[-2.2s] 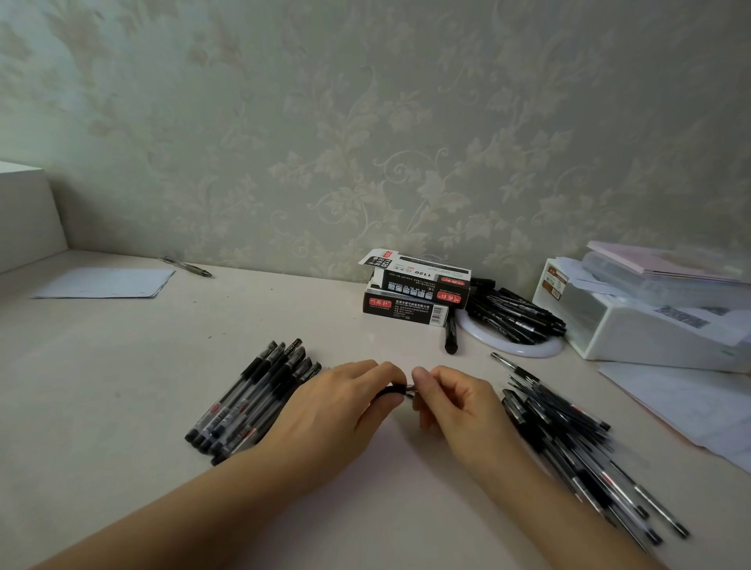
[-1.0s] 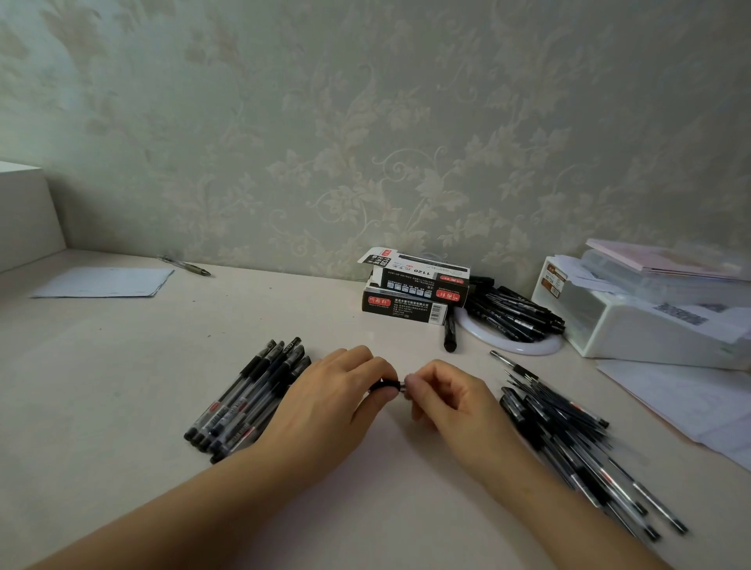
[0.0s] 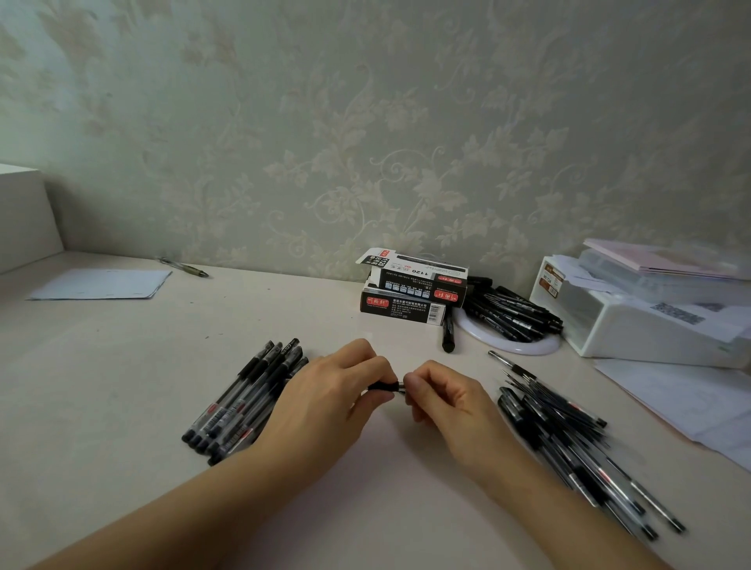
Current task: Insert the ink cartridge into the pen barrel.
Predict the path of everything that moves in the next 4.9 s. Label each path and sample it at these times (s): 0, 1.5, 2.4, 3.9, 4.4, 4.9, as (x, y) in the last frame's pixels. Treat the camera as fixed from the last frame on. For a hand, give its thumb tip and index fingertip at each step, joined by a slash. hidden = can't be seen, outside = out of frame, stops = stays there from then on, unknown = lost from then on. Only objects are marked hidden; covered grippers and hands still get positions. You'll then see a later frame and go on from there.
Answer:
clear gel pen with black grip: (384, 385) (379, 396) (385, 383) (313, 369) hidden hidden
clear gel pen with black grip: hidden hidden hidden hidden (482, 402) (410, 386)
clear pen cap with black clip: hidden (419, 399) (410, 380) hidden hidden hidden
left hand: (395, 388)/(394, 388) (394, 395)/(397, 394) (396, 382)/(394, 381) (328, 359)/(319, 340) (392, 399)/(394, 384) (413, 393)/(397, 399)
right hand: (405, 374)/(406, 404) (401, 406)/(393, 399) (400, 392)/(400, 367) (488, 395)/(508, 401) (480, 394)/(497, 410) (423, 367)/(411, 379)

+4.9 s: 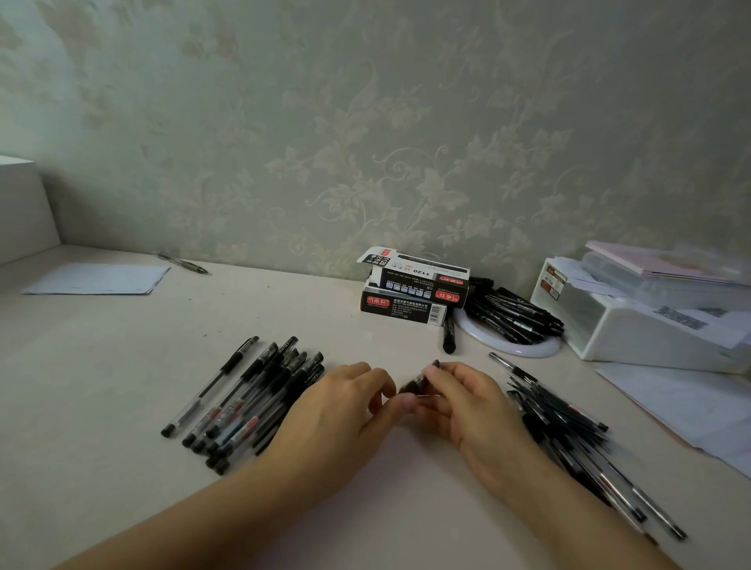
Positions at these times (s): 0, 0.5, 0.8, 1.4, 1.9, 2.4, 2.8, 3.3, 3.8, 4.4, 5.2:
clear gel pen with black grip: (411, 388) (385, 389) (375, 388) (378, 382) (388, 389) (391, 391) (389, 388) (395, 387) (390, 377) (389, 379) (378, 376)
clear pen cap with black clip: (427, 374) (401, 388) (399, 385) (423, 393) hidden hidden hidden hidden (426, 389) stops
small silver pen tip cone: hidden hidden hidden (394, 380) (407, 389) (408, 393) (405, 389) (409, 387) hidden hidden (408, 406)
thin ink cartridge: hidden hidden hidden hidden hidden hidden hidden hidden (403, 373) (402, 374) (505, 360)
left hand: (415, 395)/(397, 401) (404, 387)/(383, 405) (408, 390)/(350, 402) (384, 377)/(384, 377) (401, 390)/(394, 388) (402, 388)/(401, 384) (400, 386)/(397, 385) (401, 388)/(410, 375) (382, 381)/(405, 362) (377, 380)/(408, 360) (383, 373)/(394, 361)
right hand: (424, 369)/(412, 380) (406, 379)/(405, 388) (409, 378)/(410, 389) (424, 400)/(430, 400) (406, 386)/(405, 398) (405, 387)/(403, 398) (407, 386)/(406, 396) (409, 384)/(406, 391) (420, 386)/(417, 381) (408, 402)/(396, 388) (521, 329)/(511, 334)

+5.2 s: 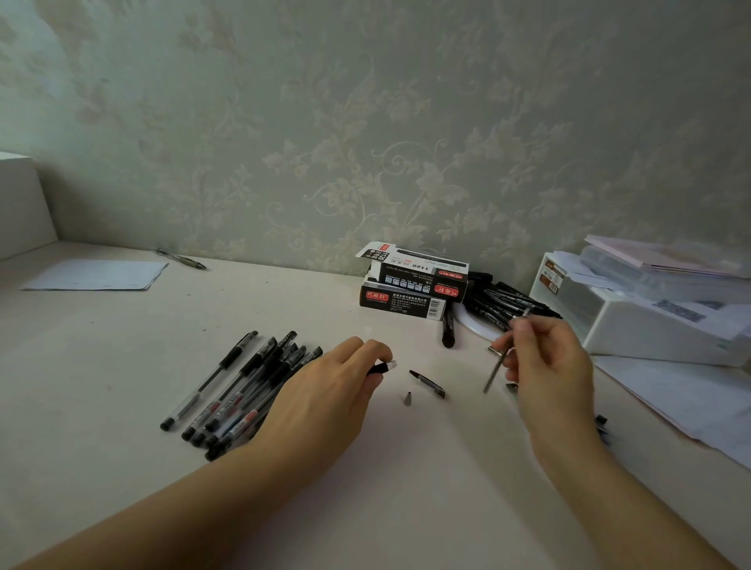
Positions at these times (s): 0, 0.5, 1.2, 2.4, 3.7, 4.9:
clear gel pen with black grip: (378, 369) (372, 367) (340, 364) (378, 376) (386, 374) (386, 376)
small silver pen tip cone: (407, 398) (407, 398) (407, 398) (407, 398) (407, 398) (413, 376)
thin black ink cartridge: hidden hidden (352, 380) (444, 357) (410, 368) (400, 374)
left hand: (383, 365)/(393, 354) (375, 363)/(386, 355) (359, 370)/(336, 376) (389, 375)/(382, 374) (396, 376)/(389, 378) (395, 376)/(393, 379)
right hand: (521, 322)/(510, 327) (529, 364)/(524, 365) (432, 380)/(427, 376) (479, 344)/(468, 352) (409, 375)/(407, 367) (412, 380)/(411, 368)

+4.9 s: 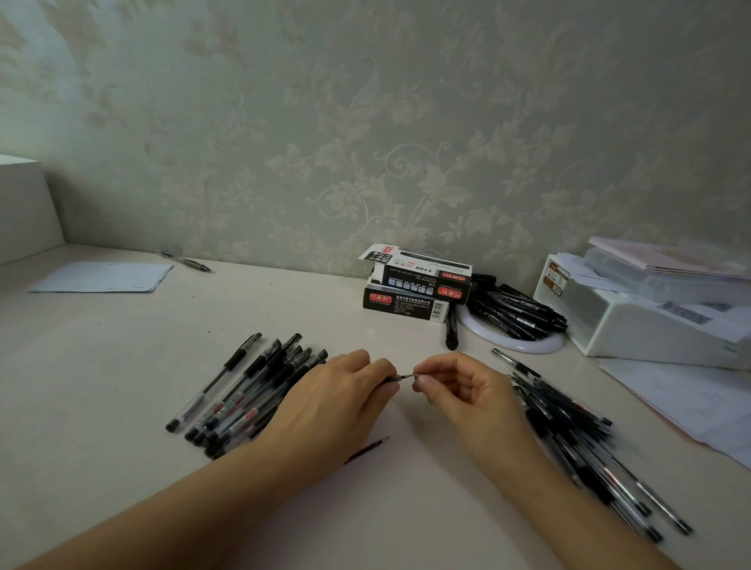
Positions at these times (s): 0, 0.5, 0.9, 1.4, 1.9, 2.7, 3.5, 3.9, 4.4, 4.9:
clear gel pen with black grip: (390, 378) (395, 385) (393, 388) (394, 382) (392, 382) (378, 378) (374, 376) (380, 382) (384, 384) (360, 349)
clear pen cap with black clip: hidden hidden hidden hidden hidden (425, 382) (414, 377) (410, 382) (405, 386) (384, 341)
small silver pen tip cone: (417, 378) (407, 386) (412, 387) (409, 384) (409, 382) (399, 376) (395, 375) (403, 382) hidden hidden
left hand: (399, 378)/(397, 381) (398, 380)/(404, 385) (405, 391)/(411, 381) (402, 381)/(405, 383) (406, 385)/(408, 381) (391, 376)/(394, 377) (388, 376)/(381, 374) (394, 383)/(390, 380) (397, 381)/(389, 381) (371, 347)/(362, 350)
right hand: (416, 382)/(415, 371) (408, 392)/(405, 380) (416, 370)/(409, 400) (414, 371)/(406, 393) (408, 377)/(408, 400) (432, 390)/(432, 384) (428, 382)/(422, 378) (421, 384)/(414, 378) (417, 389)/(411, 382) (434, 365)/(426, 356)

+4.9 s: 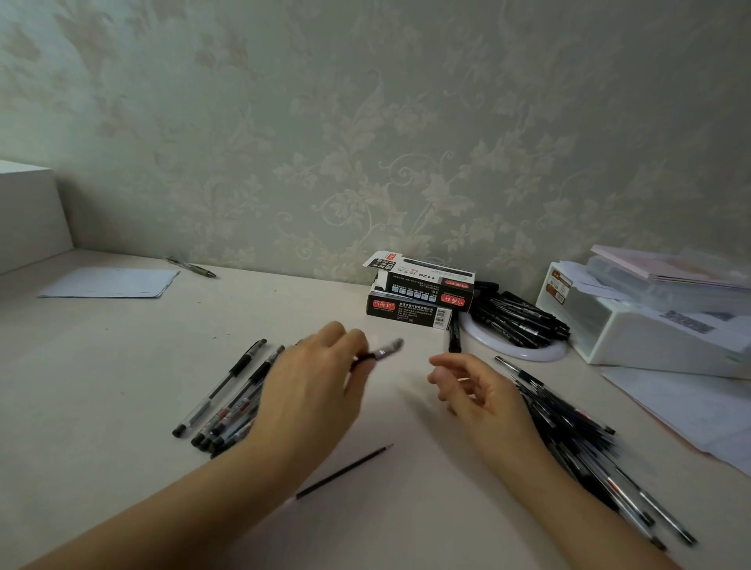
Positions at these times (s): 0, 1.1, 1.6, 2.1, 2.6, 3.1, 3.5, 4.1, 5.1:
clear gel pen with black grip: hidden hidden (490, 394) (439, 400) (395, 390) (398, 393) (396, 393) (380, 395) (393, 391)
clear pen cap with black clip: hidden hidden (485, 389) (474, 353) (407, 386) (405, 387) (403, 388) (400, 389) (413, 414)
left hand: (375, 354)/(367, 357) (416, 418)/(397, 415) (389, 399)/(379, 396) (390, 366)/(369, 388) (401, 388)/(398, 390) (409, 393)/(373, 401) (414, 397)/(377, 401) (417, 402)/(354, 410) (405, 387)/(402, 379)
right hand: (437, 372)/(429, 363) (489, 388)/(511, 381) (485, 384)/(497, 380) (464, 354)/(456, 360) (411, 384)/(404, 387) (408, 388)/(401, 399) (410, 385)/(401, 396) (412, 384)/(405, 388) (415, 374)/(410, 383)

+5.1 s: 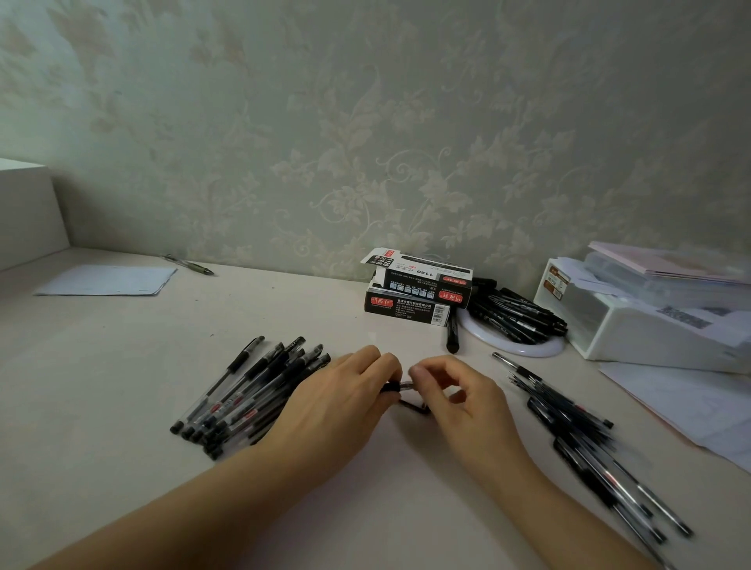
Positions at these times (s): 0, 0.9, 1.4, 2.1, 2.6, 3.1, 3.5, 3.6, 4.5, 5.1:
clear gel pen with black grip: (391, 387) (391, 382) (394, 381) (391, 384) (390, 376) (388, 377) (397, 376) (392, 376) (377, 371) (342, 365)
small silver pen tip cone: (407, 385) (409, 382) (412, 381) (411, 381) (408, 392) (405, 403) (403, 411) stops
thin ink cartridge: hidden hidden hidden hidden (404, 371) (403, 373) (415, 368) (428, 363) hidden hidden
left hand: (403, 383)/(399, 375) (404, 383)/(393, 382) (403, 380)/(400, 381) (408, 389)/(412, 369) (391, 377)/(407, 360) (386, 380)/(408, 361) (400, 382)/(421, 359) (396, 380)/(415, 362) (382, 371)/(395, 356) (358, 382)/(340, 366)
right hand: (412, 370)/(407, 379) (407, 378)/(407, 376) (411, 374)/(411, 386) (410, 377)/(408, 373) (415, 390)/(412, 388) (396, 399)/(393, 390) (426, 363)/(416, 363) (457, 347)/(442, 352) (526, 366)/(519, 369) (462, 379)/(456, 365)

